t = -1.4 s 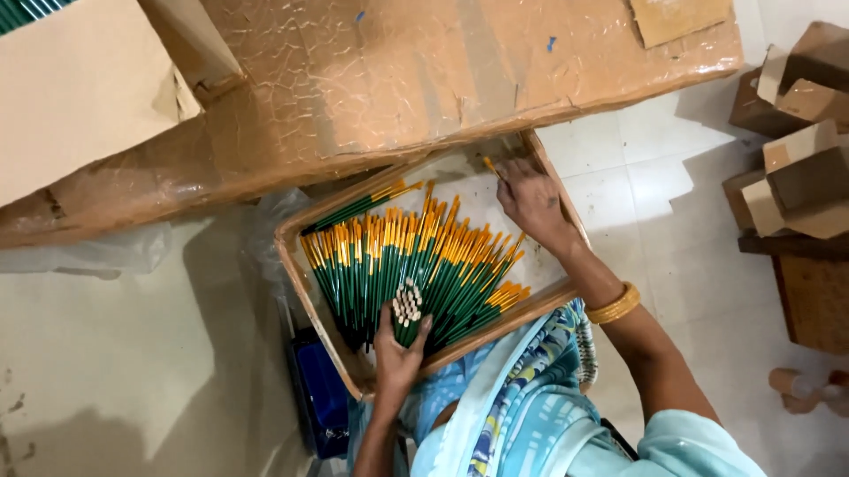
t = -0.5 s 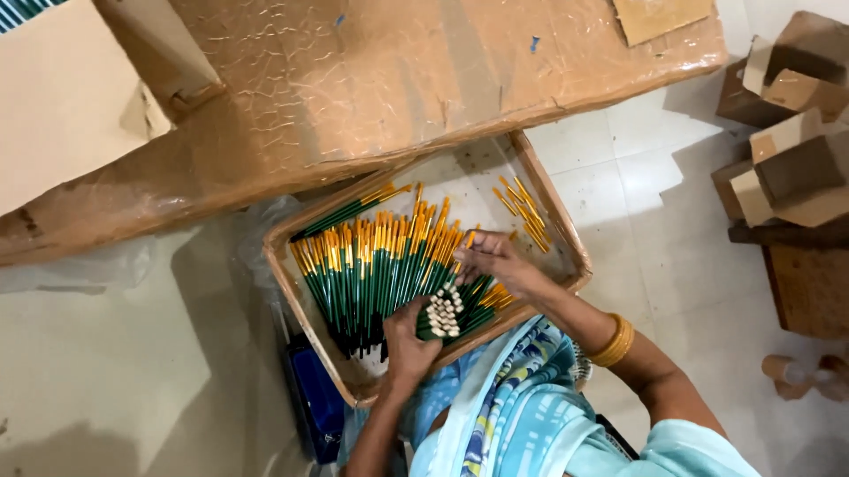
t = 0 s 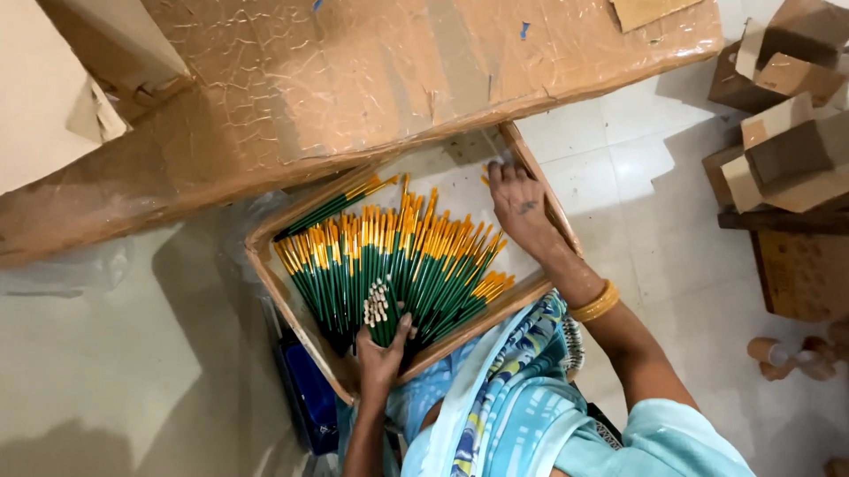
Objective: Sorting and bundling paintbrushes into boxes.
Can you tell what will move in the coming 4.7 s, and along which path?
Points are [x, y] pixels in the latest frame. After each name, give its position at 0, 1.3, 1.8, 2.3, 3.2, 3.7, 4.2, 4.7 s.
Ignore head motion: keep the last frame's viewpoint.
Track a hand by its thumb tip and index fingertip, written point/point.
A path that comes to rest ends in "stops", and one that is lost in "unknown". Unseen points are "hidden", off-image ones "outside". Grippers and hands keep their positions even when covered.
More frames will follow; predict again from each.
bundle of green brush handles: [381, 313] [411, 294] [402, 325] [398, 301] [385, 317] [398, 301] [409, 315] [389, 314]
orange brush tip with gold ferrule: hidden hidden [483, 180] [468, 241] hidden hidden hidden hidden
orange brush tip with gold ferrule: hidden hidden hidden hidden [471, 190] [464, 237] hidden hidden
left hand: [409, 318]/[403, 308] [441, 301]/[442, 291] [424, 325]/[411, 315] [426, 306]/[427, 296] [411, 321]/[409, 315] [425, 303]/[427, 289] [422, 315]/[413, 303] [414, 318]/[409, 309]
right hand: [506, 190]/[496, 172] [478, 243]/[478, 246] [490, 208]/[490, 196] [468, 238]/[465, 242] [479, 206]/[479, 199] [462, 239]/[458, 243] [481, 203]/[489, 182] [500, 192]/[500, 186]

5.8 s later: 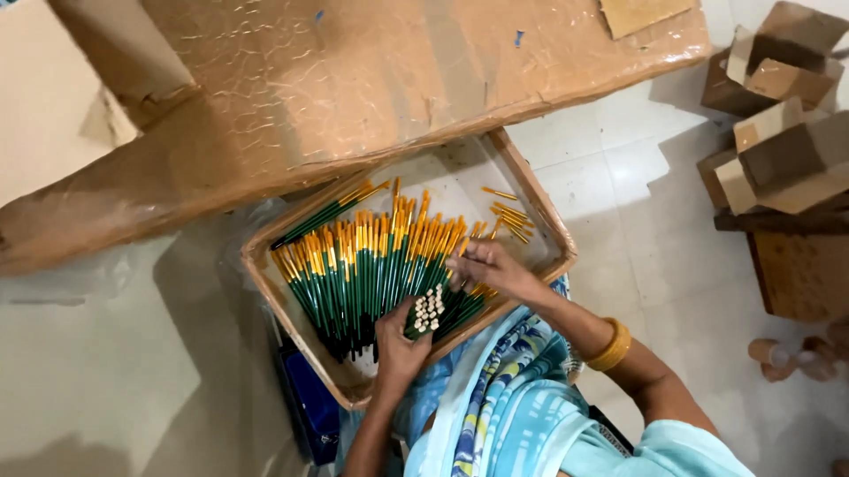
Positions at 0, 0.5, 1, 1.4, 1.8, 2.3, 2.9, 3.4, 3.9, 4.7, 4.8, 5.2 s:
bundle of green brush handles: [423, 317] [386, 320] [396, 294] [408, 290] [427, 313] [384, 320] [390, 301] [400, 293] [391, 316] [395, 298] [398, 299] [396, 319]
orange brush tip with gold ferrule: hidden [496, 201] [495, 209] [479, 230] [465, 257] hidden hidden hidden hidden hidden hidden hidden
orange brush tip with gold ferrule: hidden hidden hidden hidden hidden hidden [469, 189] [466, 232] hidden hidden hidden hidden
orange brush tip with gold ferrule: hidden hidden hidden hidden hidden hidden hidden hidden [489, 203] [465, 233] [462, 243] hidden
left hand: [431, 321]/[427, 303] [407, 320]/[404, 309] [427, 296]/[424, 280] [436, 295]/[438, 281] [438, 314]/[430, 298] [406, 320]/[404, 310] [421, 299]/[418, 290] [432, 294]/[433, 282] [409, 316]/[401, 303] [425, 299]/[428, 285] [429, 299]/[431, 287] [417, 317]/[410, 305]
right hand: [456, 261]/[455, 265] [519, 217]/[509, 203] [484, 215]/[490, 210] [477, 229]/[474, 232] [463, 257]/[462, 264] [506, 203]/[501, 184] [479, 203]/[472, 187] [462, 237]/[460, 238] [504, 211]/[503, 199] [466, 232]/[460, 236] [461, 240]/[459, 244] [489, 217]/[489, 209]

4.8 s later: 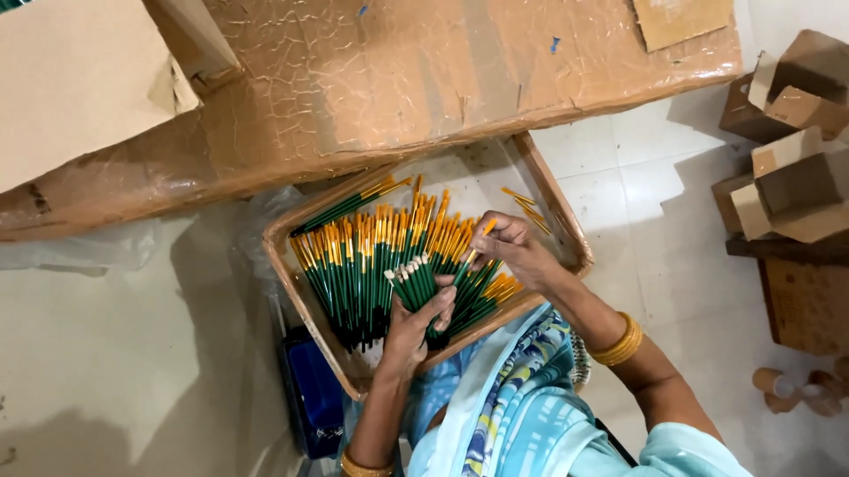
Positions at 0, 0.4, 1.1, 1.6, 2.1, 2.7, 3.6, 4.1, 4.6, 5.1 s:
bundle of green brush handles: [417, 290] [413, 310] [405, 295] [412, 283] [436, 300] [399, 295] [423, 303] [414, 292] [421, 291] [426, 290]
orange brush tip with gold ferrule: hidden hidden [510, 193] [483, 217] [474, 241] hidden hidden hidden hidden hidden
orange brush tip with gold ferrule: hidden hidden hidden hidden hidden hidden [530, 215] [487, 221] [473, 244] hidden
left hand: [448, 292]/[449, 280] [434, 310]/[427, 297] [428, 299]/[427, 285] [439, 288]/[442, 273] [442, 303]/[435, 287] [427, 298]/[414, 278] [437, 302]/[429, 287] [440, 295]/[439, 277] [454, 292]/[453, 279] [453, 280]/[456, 268]
right hand: [483, 235]/[480, 239] [508, 216]/[509, 208] [525, 201]/[521, 194] [485, 216]/[479, 218] [468, 247]/[469, 256] [500, 200]/[504, 194] [531, 220]/[543, 208] [487, 225]/[482, 227] [472, 243]/[473, 248] [445, 328]/[430, 291]

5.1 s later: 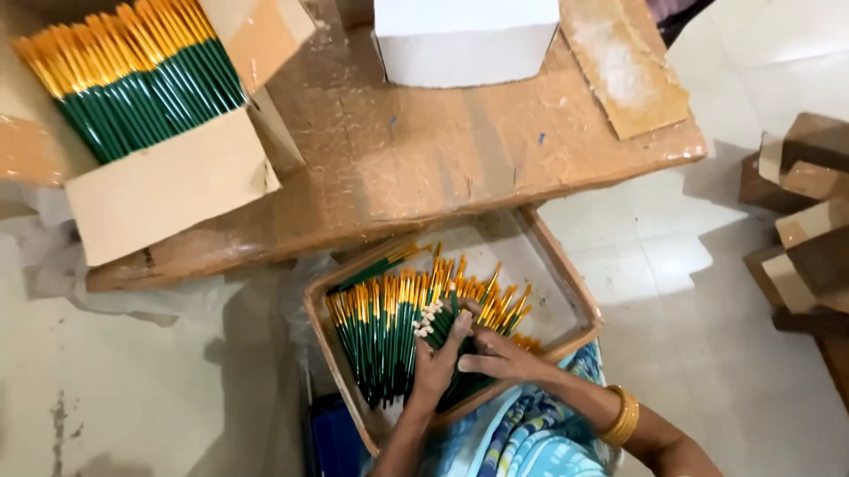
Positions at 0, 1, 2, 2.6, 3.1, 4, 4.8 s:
bundle of green brush handles: [442, 330] [507, 112] [506, 129] stops
large bunch of green and orange paintbrushes: [405, 323] [405, 323] [405, 323] [407, 321] [433, 321] [462, 318] [445, 299]
left hand: [463, 319]/[467, 309] outside outside [389, 346]/[346, 330] [429, 317]/[355, 302] [463, 356]/[433, 314] [445, 318]/[415, 273]
right hand: [458, 365]/[445, 333] [519, 137]/[529, 91] [503, 159]/[526, 95] [487, 346]/[464, 335] [472, 306]/[471, 310] [453, 343]/[449, 327] [445, 311]/[443, 263]

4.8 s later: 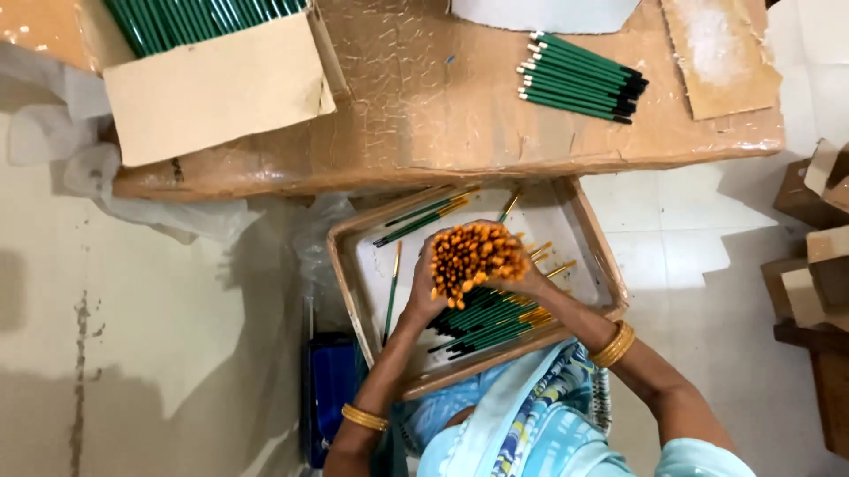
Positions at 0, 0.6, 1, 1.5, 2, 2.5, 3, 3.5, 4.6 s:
large bunch of green and orange paintbrushes: [474, 262] [479, 238] [465, 207] [484, 177] outside outside outside outside hidden
left hand: [474, 280]/[449, 230] [475, 269]/[466, 242] [482, 261]/[476, 238] [483, 253]/[467, 221] outside [264, 7]/outside outside outside [394, 306]/[386, 284]
right hand: [471, 274]/[476, 226] [468, 274]/[467, 225] [472, 253]/[472, 227] [475, 243]/[482, 188] outside outside outside outside [479, 236]/[471, 228]

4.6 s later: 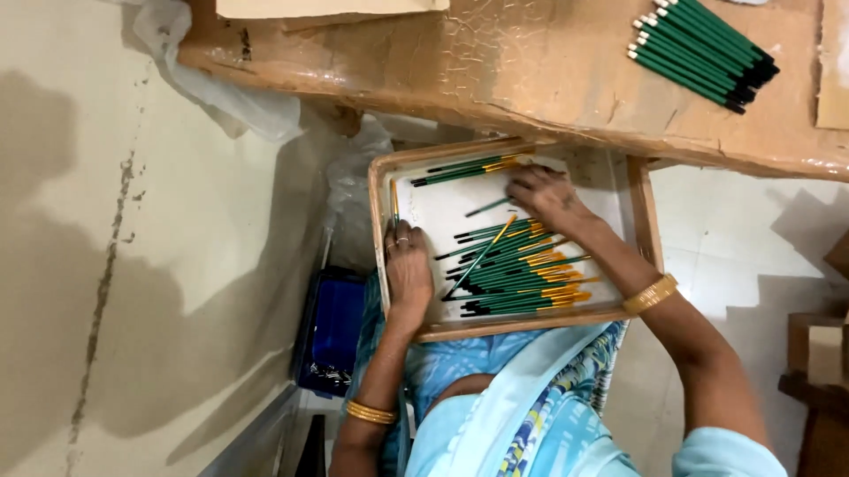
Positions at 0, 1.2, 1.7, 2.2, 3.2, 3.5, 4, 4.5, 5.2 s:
small bunch of green and orange paintbrushes: [515, 272] [536, 271] [493, 271] [473, 271] [536, 226] [536, 231] outside outside hidden
brown-rimmed white tray: [515, 238] [515, 238] [515, 238] [515, 238] [515, 238] [515, 238] [515, 238] [515, 238] [547, 304]
left hand: [416, 252]/[413, 229] [503, 315]/[511, 242] [476, 309]/[476, 243] [456, 305]/[462, 251] [530, 227]/[517, 205] [529, 231]/[524, 209] outside outside [838, 34]/outside
right hand: [518, 201]/[511, 191] [578, 297]/[574, 247] [527, 273]/[512, 253] [484, 256]/[476, 228] [490, 243]/[515, 195] [501, 250]/[530, 200] [513, 316]/[521, 283] [506, 323]/[510, 289] [602, 303]/[635, 274]

